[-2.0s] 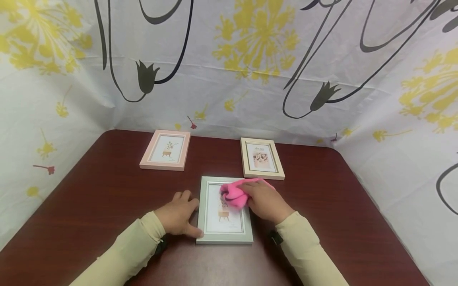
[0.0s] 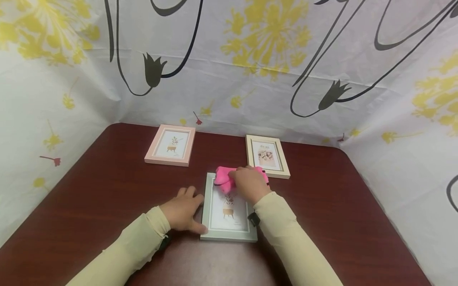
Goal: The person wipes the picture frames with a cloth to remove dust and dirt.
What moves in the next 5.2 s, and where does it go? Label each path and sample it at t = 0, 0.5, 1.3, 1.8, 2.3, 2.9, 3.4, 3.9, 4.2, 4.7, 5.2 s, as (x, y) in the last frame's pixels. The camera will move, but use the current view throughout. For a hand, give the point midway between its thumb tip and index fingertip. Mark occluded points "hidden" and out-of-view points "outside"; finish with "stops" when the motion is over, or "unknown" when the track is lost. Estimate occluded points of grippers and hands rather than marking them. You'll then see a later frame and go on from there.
pink cloth: (229, 178) (206, 178) (210, 177) (232, 177) (209, 176) (231, 176) (213, 179) (214, 185) (216, 200) (214, 213) (212, 187)
right hand: (237, 182) (216, 178) (223, 179) (242, 182) (220, 177) (242, 181) (226, 180) (224, 192) (227, 207) (228, 215) (226, 191)

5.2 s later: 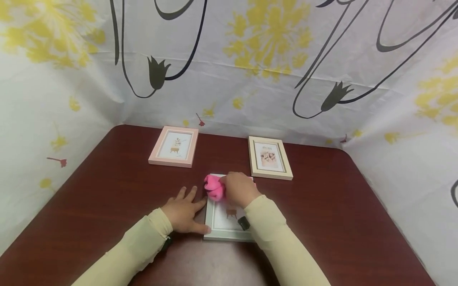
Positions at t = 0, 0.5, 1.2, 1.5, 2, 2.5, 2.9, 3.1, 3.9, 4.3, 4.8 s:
pink cloth: (215, 188) (216, 200) (217, 202) (218, 190) (221, 220) (233, 216) (228, 230) (228, 231) (232, 229) (244, 225) (233, 227)
right hand: (229, 192) (229, 207) (230, 205) (233, 199) (235, 221) (244, 214) (237, 229) (239, 230) (245, 230) (256, 231) (245, 233)

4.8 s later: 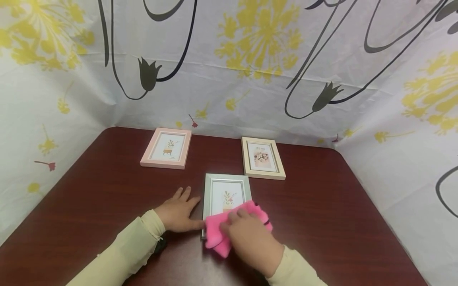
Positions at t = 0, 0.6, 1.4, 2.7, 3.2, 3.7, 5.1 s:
pink cloth: (225, 228) (242, 225) (233, 228) (251, 212) (292, 194) (292, 194) (318, 183)
pale green picture frame: (228, 207) (228, 207) (228, 207) (228, 207) (228, 207) (228, 207) (286, 214)
left hand: (207, 210) (207, 211) (207, 210) (206, 211) (205, 212) (206, 217) (268, 224)
right hand: (237, 234) (256, 236) (244, 234) (271, 214) (303, 197) (303, 197) (330, 188)

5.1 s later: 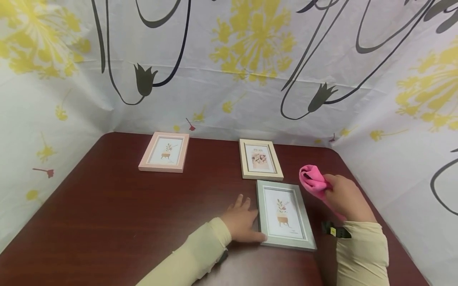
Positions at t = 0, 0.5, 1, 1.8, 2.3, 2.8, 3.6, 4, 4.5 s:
pale green picture frame: (283, 214) (285, 214) (271, 209) (270, 205) stops
pink picture frame: (165, 152) (165, 152) (165, 152) (165, 152) (165, 152) (166, 152) (183, 169) (199, 192) (208, 205)
left hand: (266, 225) (270, 224) (257, 218) (256, 213) (253, 203) (148, 156) (163, 187) (176, 212) (184, 226)

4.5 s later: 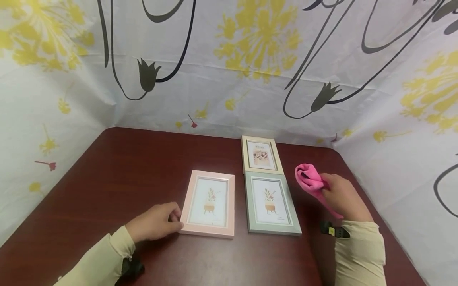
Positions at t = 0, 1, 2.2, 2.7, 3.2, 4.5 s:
pink cloth: (311, 180) (241, 172) (225, 204) (228, 223) (227, 187) (227, 188)
right hand: (322, 185) (253, 173) (236, 206) (236, 222) (236, 187) (236, 188)

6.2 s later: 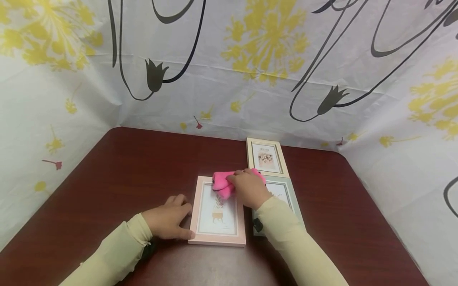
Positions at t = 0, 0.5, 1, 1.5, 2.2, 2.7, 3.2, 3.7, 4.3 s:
pink cloth: (226, 183) (206, 181) (234, 181) (197, 183) (225, 180) (208, 182) (206, 211) (204, 216) (204, 195)
right hand: (236, 184) (216, 183) (242, 184) (208, 183) (233, 184) (217, 187) (215, 214) (214, 218) (214, 205)

